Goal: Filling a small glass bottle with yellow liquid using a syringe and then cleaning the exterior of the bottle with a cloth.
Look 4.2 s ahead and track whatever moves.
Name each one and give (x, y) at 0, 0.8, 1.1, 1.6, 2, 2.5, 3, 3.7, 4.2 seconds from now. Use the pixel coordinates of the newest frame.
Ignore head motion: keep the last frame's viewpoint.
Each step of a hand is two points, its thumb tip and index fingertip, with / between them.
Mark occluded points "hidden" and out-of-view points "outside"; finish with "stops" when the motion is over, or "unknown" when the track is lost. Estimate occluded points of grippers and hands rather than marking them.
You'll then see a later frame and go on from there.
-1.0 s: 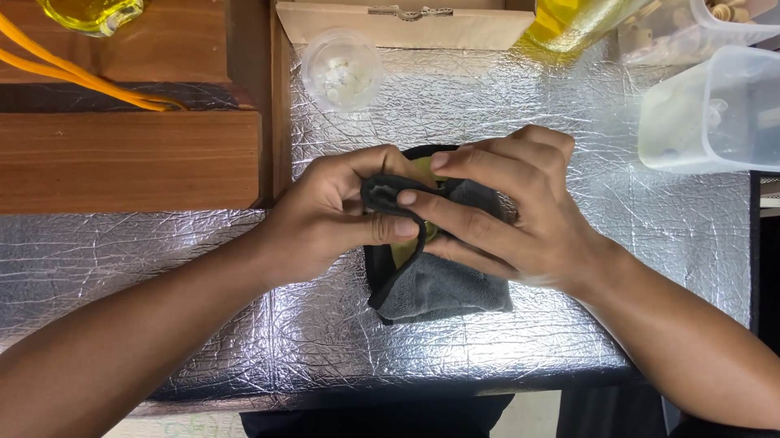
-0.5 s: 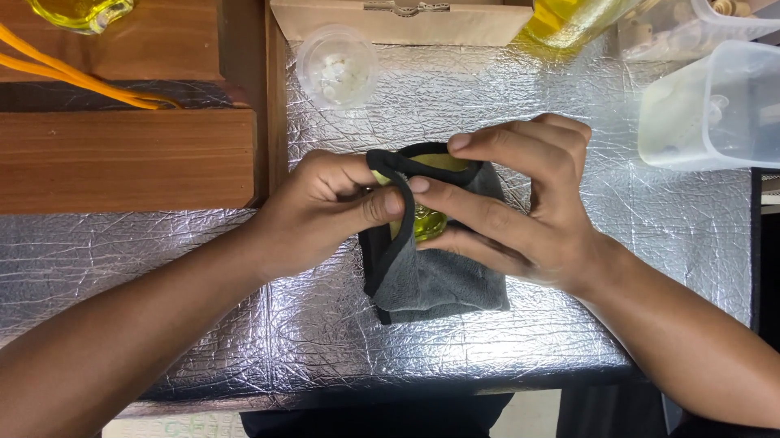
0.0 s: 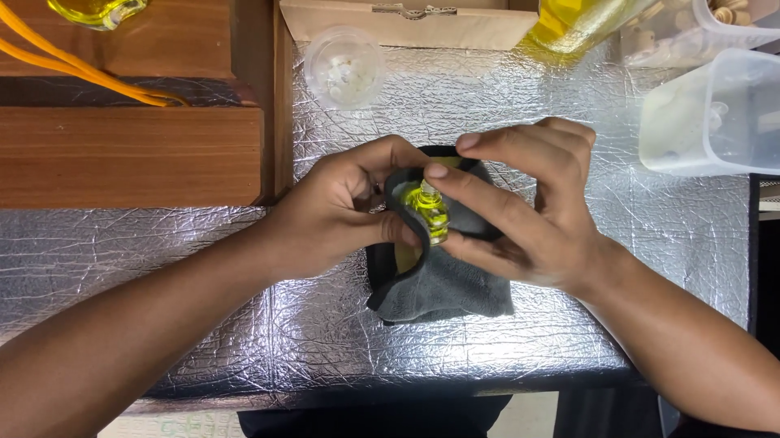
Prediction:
small glass bottle of yellow liquid: (429, 211) (440, 216) (430, 207) (430, 211) (439, 221) (438, 196) (431, 193) (438, 185) (431, 175)
left hand: (426, 238)/(438, 181) (411, 204)/(439, 184) (425, 227)/(421, 197) (408, 189)/(415, 182) (423, 210)/(443, 181) (425, 215)/(454, 175) (429, 226)/(460, 176) (431, 225)/(446, 165) (431, 204)/(439, 181)
right hand: (435, 230)/(441, 175) (429, 234)/(449, 172) (427, 235)/(435, 177) (424, 232)/(431, 172) (424, 230)/(438, 180) (428, 223)/(446, 155) (429, 223)/(431, 160) (427, 216)/(444, 144) (456, 188)/(431, 159)

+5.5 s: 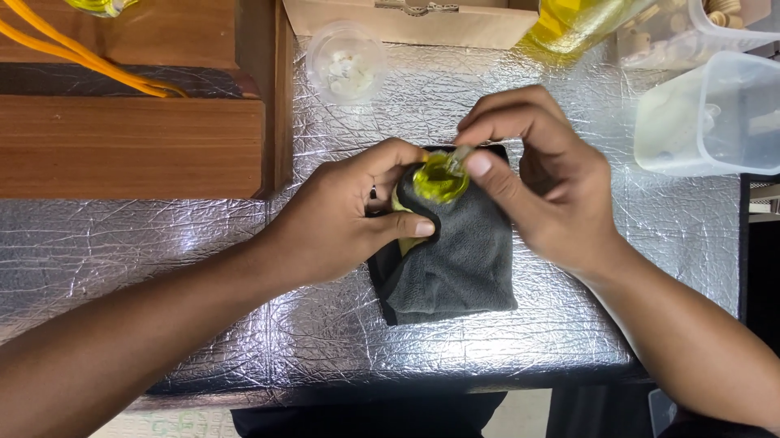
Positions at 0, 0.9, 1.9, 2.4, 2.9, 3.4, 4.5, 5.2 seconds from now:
small glass bottle of yellow liquid: (442, 176) (476, 74) stops
dark grey cloth with yellow lining: (442, 242) (452, 250) (463, 256) (460, 266) (452, 264) (449, 261) (241, 308) (179, 304)
left hand: (432, 231)/(434, 181) (442, 238)/(450, 205) (386, 342)/(435, 317) (443, 354)/(457, 355) (441, 305)/(464, 291) (457, 289)/(469, 230) (255, 404)/(298, 287) (130, 327)/(170, 293)
right hand: (470, 161)/(463, 143) (502, 61)/(500, 41) (458, 180)/(454, 168) (453, 167)/(452, 158) (479, 161)/(456, 156) (496, 158)/(476, 162) (295, 355)/(301, 292) (353, 383)/(333, 337)

